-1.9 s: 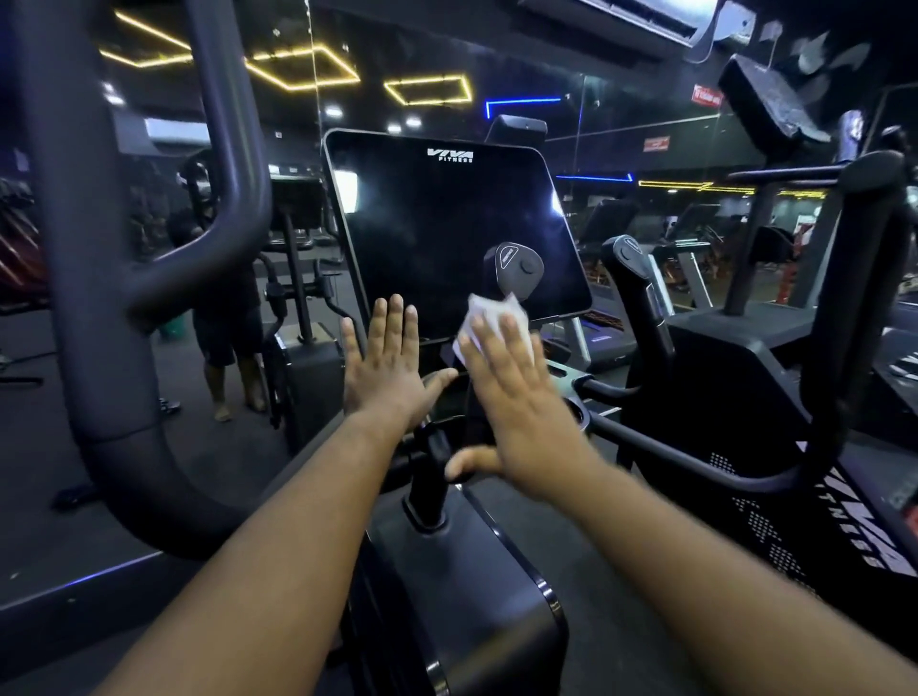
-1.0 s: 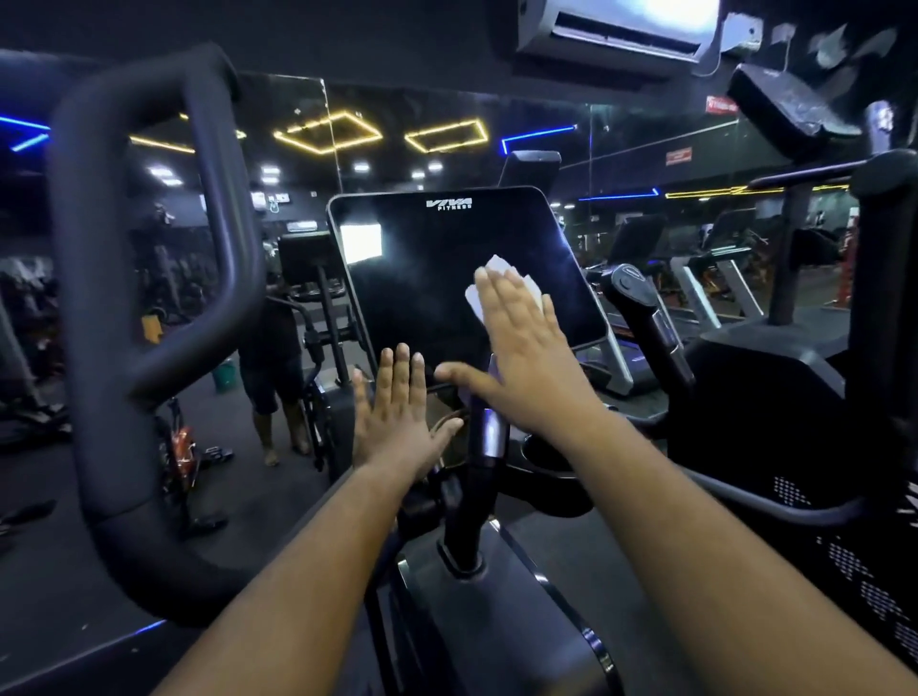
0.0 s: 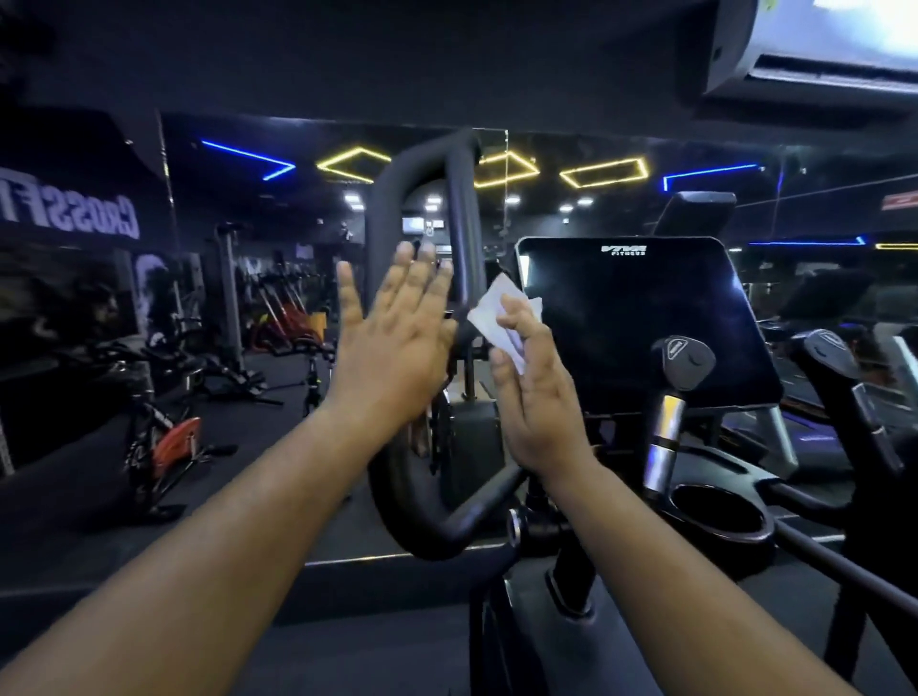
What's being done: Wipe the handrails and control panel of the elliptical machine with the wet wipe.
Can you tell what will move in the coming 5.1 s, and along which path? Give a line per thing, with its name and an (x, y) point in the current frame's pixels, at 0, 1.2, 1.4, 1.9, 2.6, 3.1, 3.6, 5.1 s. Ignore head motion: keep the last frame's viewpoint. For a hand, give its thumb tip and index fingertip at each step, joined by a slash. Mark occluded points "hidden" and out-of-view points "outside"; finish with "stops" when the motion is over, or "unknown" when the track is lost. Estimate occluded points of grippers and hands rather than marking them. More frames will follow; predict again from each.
white wet wipe: (503, 316) (439, 327) (450, 254) (448, 264) (450, 205) (452, 254) (426, 321) (454, 131)
left hand: (446, 311)/(437, 253) (400, 312)/(385, 248) (406, 315)/(389, 247) (409, 320)/(388, 250) (405, 324)/(387, 250) (400, 322)/(386, 252) (390, 313)/(382, 253) (393, 318)/(378, 247)
right hand: (499, 351)/(501, 315) (454, 362)/(433, 324) (476, 289)/(458, 250) (437, 301)/(440, 266) (440, 242)/(448, 192) (426, 309)/(446, 243) (405, 389)/(416, 331) (440, 158)/(440, 143)

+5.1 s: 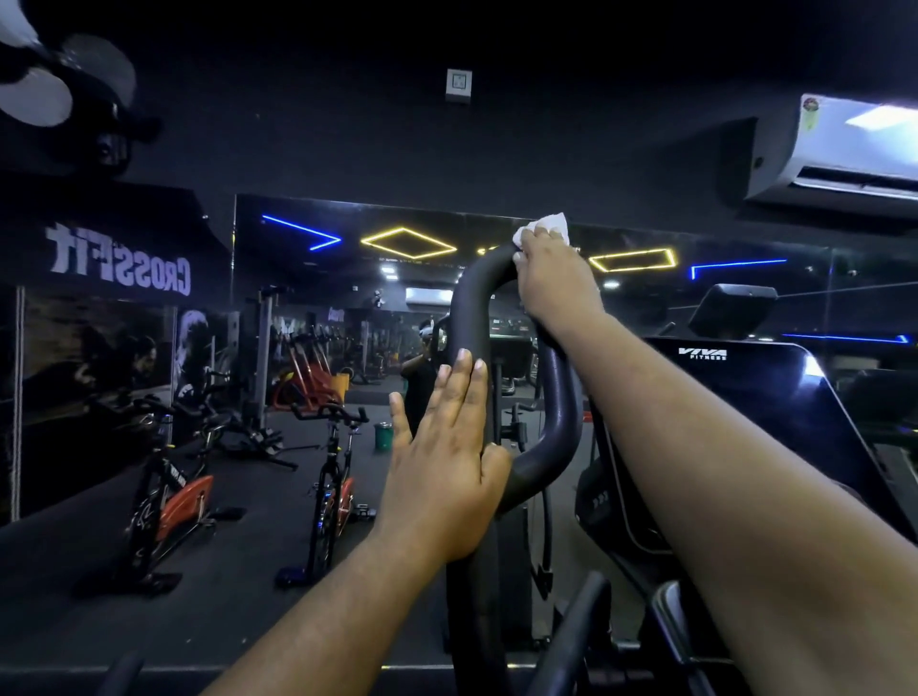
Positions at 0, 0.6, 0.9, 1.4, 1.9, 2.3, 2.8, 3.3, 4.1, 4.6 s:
white wet wipe: (544, 232) (506, 240) (465, 287) (525, 254) (519, 236) (465, 324) (456, 489) outside outside (527, 671)
left hand: (495, 440)/(474, 352) (492, 438)/(476, 351) (494, 440)/(476, 354) (493, 440)/(474, 354) (491, 436)/(473, 351) (457, 462)/(421, 377) (427, 464)/(418, 390) (513, 557)/(515, 450) (501, 558)/(504, 458) (503, 562)/(505, 459)
right hand: (528, 258)/(527, 243) (534, 280)/(501, 236) (509, 336)/(459, 299) (545, 284)/(513, 264) (545, 266)/(522, 254) (502, 376)/(455, 338) (495, 551)/(459, 505) outside outside/(504, 649) outside/(526, 649)

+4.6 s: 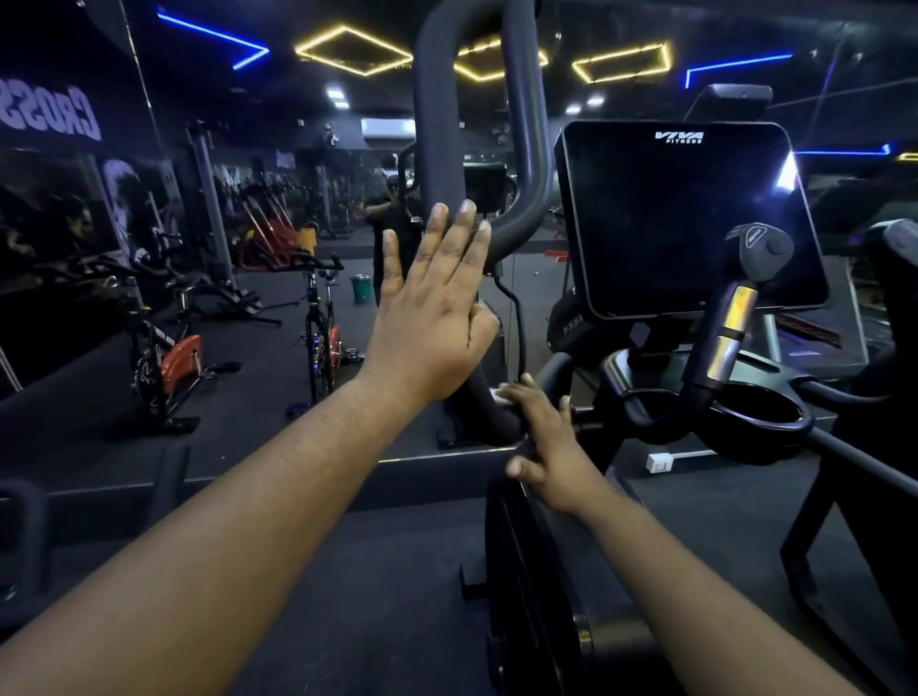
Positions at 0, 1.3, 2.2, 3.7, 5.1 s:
white wet wipe: (502, 393) (451, 235) (475, 236) (621, 518) (726, 198)
left hand: (479, 305)/(478, 220) (415, 243)/(390, 168) (460, 271)/(450, 191) (617, 519)/(590, 453) (674, 236)/(658, 187)
right hand: (499, 450)/(501, 387) (469, 305)/(449, 254) (484, 285)/(468, 237) (627, 524)/(638, 503) (740, 207)/(733, 202)

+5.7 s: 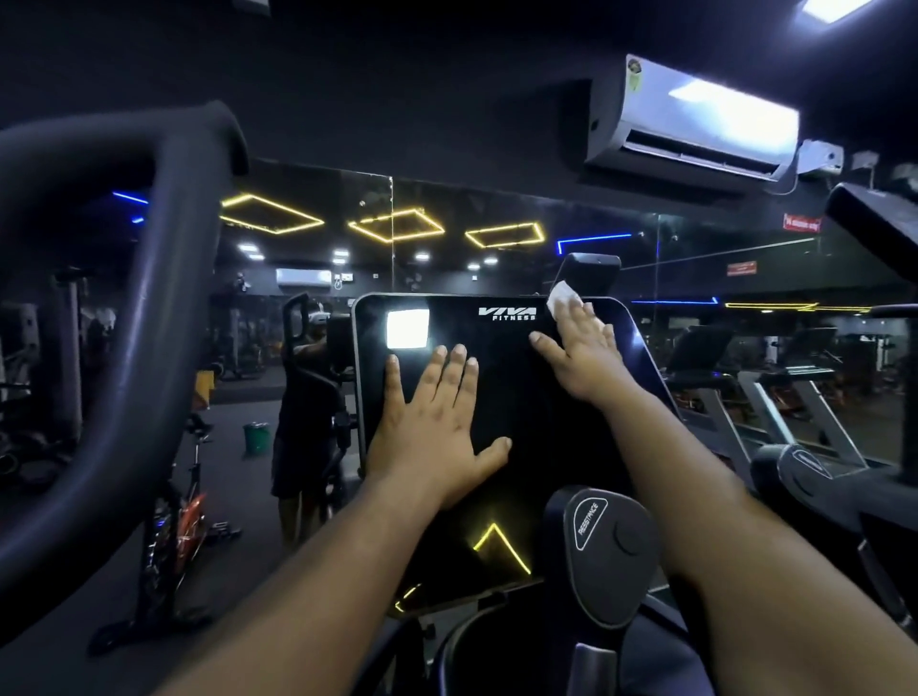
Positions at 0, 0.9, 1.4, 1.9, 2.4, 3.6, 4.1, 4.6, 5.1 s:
white wet wipe: (568, 304) (620, 313) (636, 350) (647, 375) (660, 426) (653, 373) (611, 300) (635, 337) (625, 374)
right hand: (532, 335)/(561, 299) (568, 328)/(611, 307) (581, 373)/(627, 342) (596, 402)/(641, 371) (599, 451)/(646, 409) (583, 383)/(645, 367) (549, 290)/(605, 291) (577, 347)/(628, 333) (567, 400)/(613, 371)

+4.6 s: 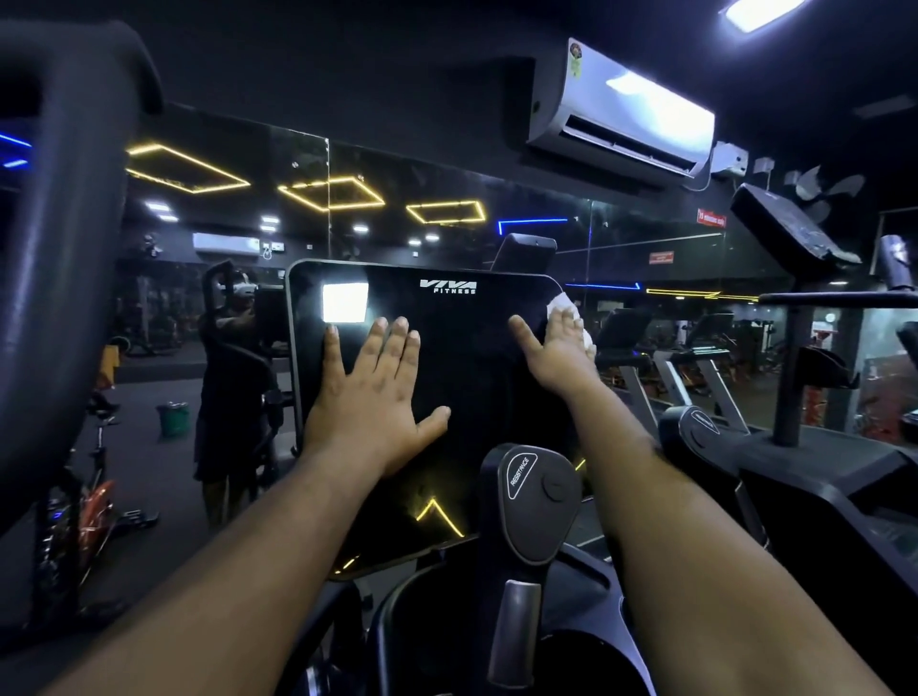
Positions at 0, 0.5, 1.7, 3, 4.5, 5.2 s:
white wet wipe: (567, 314) (556, 348) (433, 412) (449, 266) (325, 306) (387, 517)
left hand: (446, 397)/(410, 323) (448, 397)/(411, 323) (369, 418)/(316, 342) (367, 422)/(304, 344) (414, 571)/(281, 439) (407, 568)/(289, 437)
right hand: (514, 322)/(561, 311) (503, 372)/(546, 346) (415, 458)/(422, 403) (438, 309)/(439, 265) (341, 366)/(317, 306) (411, 595)/(366, 522)

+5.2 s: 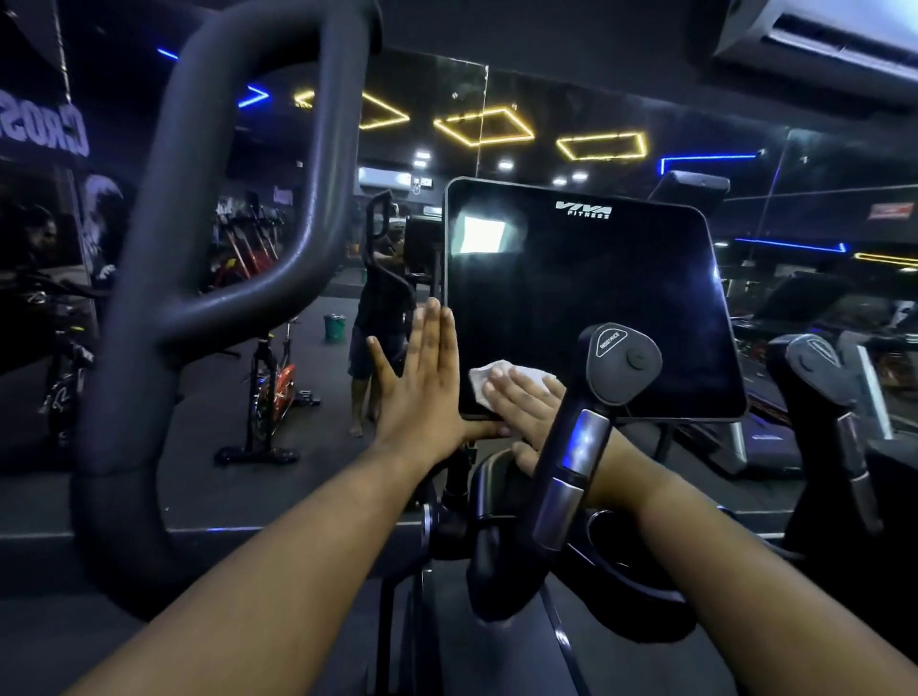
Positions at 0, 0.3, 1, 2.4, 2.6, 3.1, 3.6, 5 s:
white wet wipe: (501, 383) (589, 337) (527, 313) (633, 401) (663, 388) (664, 386) (715, 370) (571, 457)
left hand: (510, 423)/(439, 308) (519, 427)/(445, 311) (512, 395)/(447, 301) (524, 407)/(494, 324) (531, 406)/(518, 329) (532, 405)/(522, 334) (531, 403)/(522, 331) (516, 521)/(477, 431)
right hand: (511, 442)/(484, 384) (579, 422)/(582, 387) (506, 365)/(507, 310) (574, 447)/(574, 405) (633, 432)/(646, 384) (590, 402)/(618, 357) (649, 392)/(705, 357) (583, 502)/(571, 489)

